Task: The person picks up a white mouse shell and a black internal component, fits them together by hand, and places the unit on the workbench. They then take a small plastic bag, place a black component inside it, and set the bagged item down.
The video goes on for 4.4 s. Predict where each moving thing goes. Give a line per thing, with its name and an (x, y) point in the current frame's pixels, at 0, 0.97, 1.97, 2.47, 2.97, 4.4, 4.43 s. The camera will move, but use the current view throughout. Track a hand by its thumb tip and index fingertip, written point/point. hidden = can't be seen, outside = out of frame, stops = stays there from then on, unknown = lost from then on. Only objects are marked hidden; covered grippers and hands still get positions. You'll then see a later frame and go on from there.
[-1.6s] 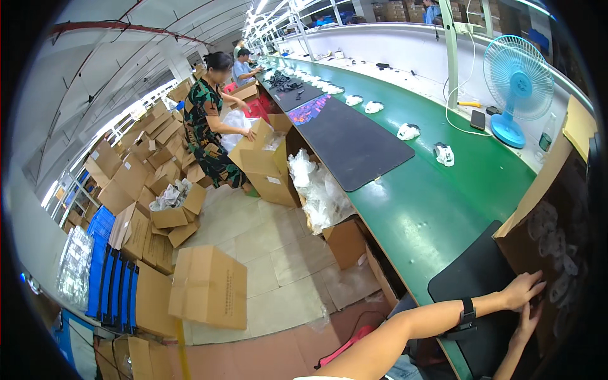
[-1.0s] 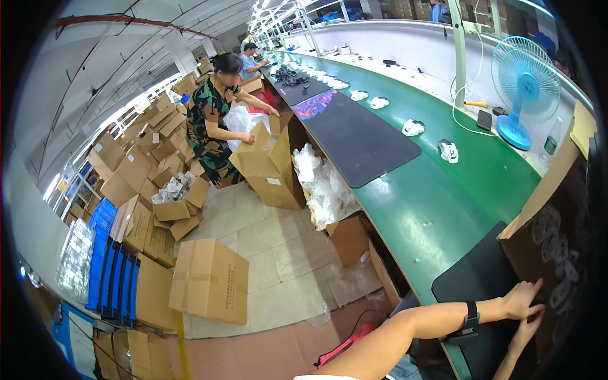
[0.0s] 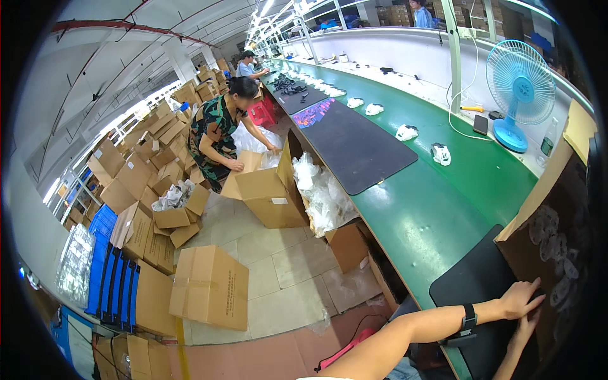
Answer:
white mouse shell with black insert: hidden hidden (525, 305) (528, 302) (531, 299) (483, 159) (483, 159)
left hand: (537, 297)/(536, 279) (536, 313)/(540, 280) (530, 315)/(532, 295) (533, 300)/(529, 291) (525, 310)/(536, 281) (470, 246)/(470, 225) (465, 248)/(464, 227)
right hand: (528, 306)/(540, 296) (528, 313)/(536, 302) (518, 312)/(536, 293) (531, 305)/(528, 302) (540, 302)/(538, 296) (507, 373)/(518, 363) outside/(518, 372)

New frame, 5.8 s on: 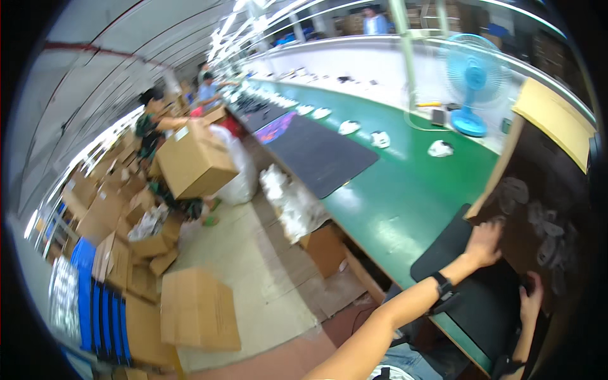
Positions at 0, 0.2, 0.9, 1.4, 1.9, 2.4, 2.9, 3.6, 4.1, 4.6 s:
white mouse shell: (498, 222) (484, 228) (505, 267) (505, 272) (508, 274) (511, 276) (502, 282) (449, 263) (431, 184) (436, 173)
black mouse component: (527, 284) (524, 270) (532, 265) (527, 265) (533, 255) (538, 259) (526, 271) (542, 263) (481, 185) (499, 175)
left hand: (493, 249)/(497, 219) (488, 233)/(481, 216) (497, 284)/(501, 270) (493, 289)/(500, 278) (510, 275)/(511, 270) (504, 296)/(509, 275) (498, 289)/(496, 278) (455, 270)/(448, 252) (433, 197)/(425, 173) (435, 197)/(436, 189)
right hand: (521, 290)/(528, 273) (514, 276)/(522, 267) (510, 283)/(512, 280) (509, 286)/(513, 282) (500, 291)/(510, 267) (498, 288)/(510, 268) (504, 286)/(505, 281) (509, 279)/(511, 276) (504, 286)/(508, 282) (508, 290)/(512, 284)

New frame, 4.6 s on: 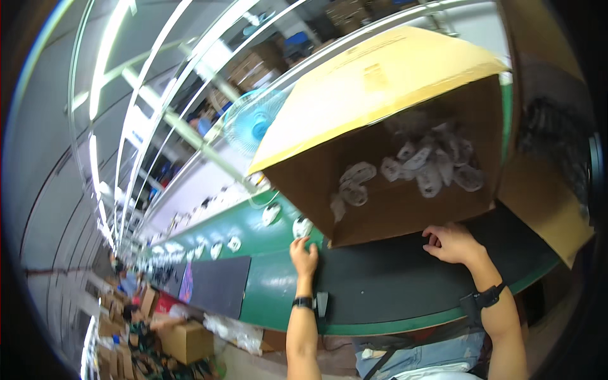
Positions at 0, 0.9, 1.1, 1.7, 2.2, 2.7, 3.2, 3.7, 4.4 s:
white mouse shell: (338, 206) (334, 196) (329, 195) (359, 222) (394, 247) (385, 256) (373, 256) (398, 255) (404, 259)
black mouse component: hidden (437, 234) (440, 232) (420, 238) (425, 248) (423, 239) (424, 243) (417, 254) (418, 262)
left hand: (311, 244)/(307, 238) (349, 215)/(338, 194) (344, 208)/(336, 189) (362, 231)/(351, 210) (393, 255)/(393, 233) (395, 259)/(385, 239) (371, 252)/(365, 238) (409, 266)/(393, 254) (410, 270)/(401, 254)
right hand: (428, 248)/(430, 238) (442, 241)/(442, 228) (441, 230)/(438, 221) (425, 246)/(423, 234) (431, 239)/(428, 243) (431, 231)/(429, 230) (422, 249)/(422, 241) (418, 258)/(413, 246) (414, 267)/(412, 250)

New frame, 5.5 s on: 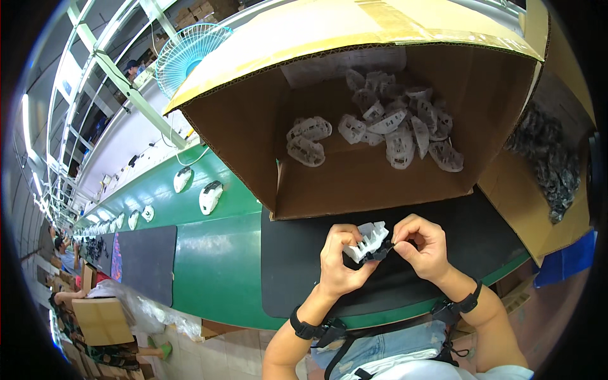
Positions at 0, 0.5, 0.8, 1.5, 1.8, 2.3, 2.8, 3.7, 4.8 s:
white mouse shell: (367, 241) (371, 244) (382, 235) (370, 251) (373, 255) (342, 244) (218, 176) stops
black mouse component: (379, 252) (380, 242) (381, 233) (372, 260) (383, 259) (351, 238) (219, 167) stops
left hand: (377, 255)/(355, 246) (380, 257)/(364, 236) (373, 248)/(368, 226) (381, 256)/(366, 242) (379, 259)/(369, 245) (358, 243)/(334, 227) (231, 201)/(217, 194) (246, 209)/(234, 203) (251, 204)/(236, 200)
right hand: (394, 249)/(401, 235) (390, 243)/(397, 228) (374, 261)/(378, 225) (389, 254)/(379, 226) (386, 258)/(380, 230) (382, 233)/(380, 214) (380, 234)/(379, 223) (384, 235)/(381, 225) (394, 225)/(392, 220)

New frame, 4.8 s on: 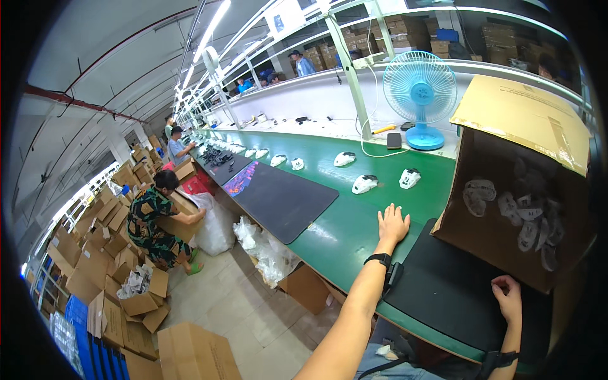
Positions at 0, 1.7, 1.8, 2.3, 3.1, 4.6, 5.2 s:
small clear plastic bag: hidden hidden hidden (564, 300) (510, 283) (496, 281) (481, 279)
black mouse component: hidden hidden hidden (564, 300) (503, 289) (492, 288) (476, 289)
left hand: (407, 216)/(397, 206) (391, 213)/(383, 205) (391, 213)/(382, 206) (393, 213)/(385, 205) (503, 277)/(506, 261) (486, 253)/(488, 243) (492, 255)/(494, 260)

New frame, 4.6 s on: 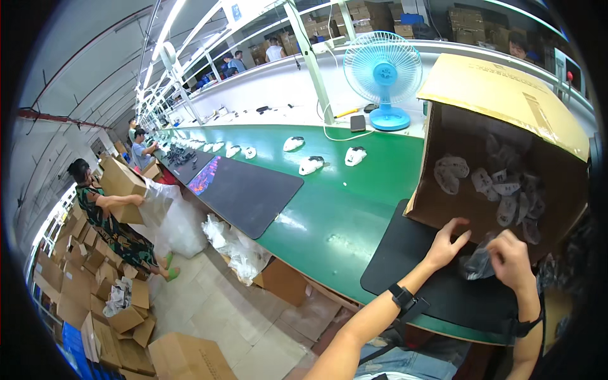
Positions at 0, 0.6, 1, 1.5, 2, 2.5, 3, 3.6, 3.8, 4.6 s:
small clear plastic bag: (480, 259) (464, 259) (457, 243) (443, 249) (451, 258) (447, 260) (446, 260) (444, 263) (459, 248) (455, 236)
black mouse component: (476, 267) (459, 269) (438, 279) stops
small clear plastic bag: hidden hidden (543, 273) (546, 270) (531, 281) (473, 238) (484, 244) (502, 264) (494, 247) (445, 266)
black component in clear bag: (530, 290) (530, 290) (530, 290) (534, 284) (524, 288) (468, 261) (463, 272) (463, 272) (463, 272) (479, 253)
left hand: (466, 231)/(466, 221) (472, 233)/(474, 238) (453, 218)/(454, 223) (436, 213)/(443, 220) (457, 223)/(464, 230) (467, 235)/(467, 232) (463, 230)/(467, 231) (462, 232)/(468, 232) (471, 250)/(476, 226) (467, 245)/(467, 218)
right hand: (489, 259)/(488, 255) (478, 268)/(478, 255) (540, 275)/(545, 266) (535, 284)/(538, 278) (536, 281)/(538, 270) (477, 244)/(486, 220) (501, 247)/(497, 250) (515, 259)/(514, 254) (497, 259)/(498, 250) (489, 261)/(491, 242)

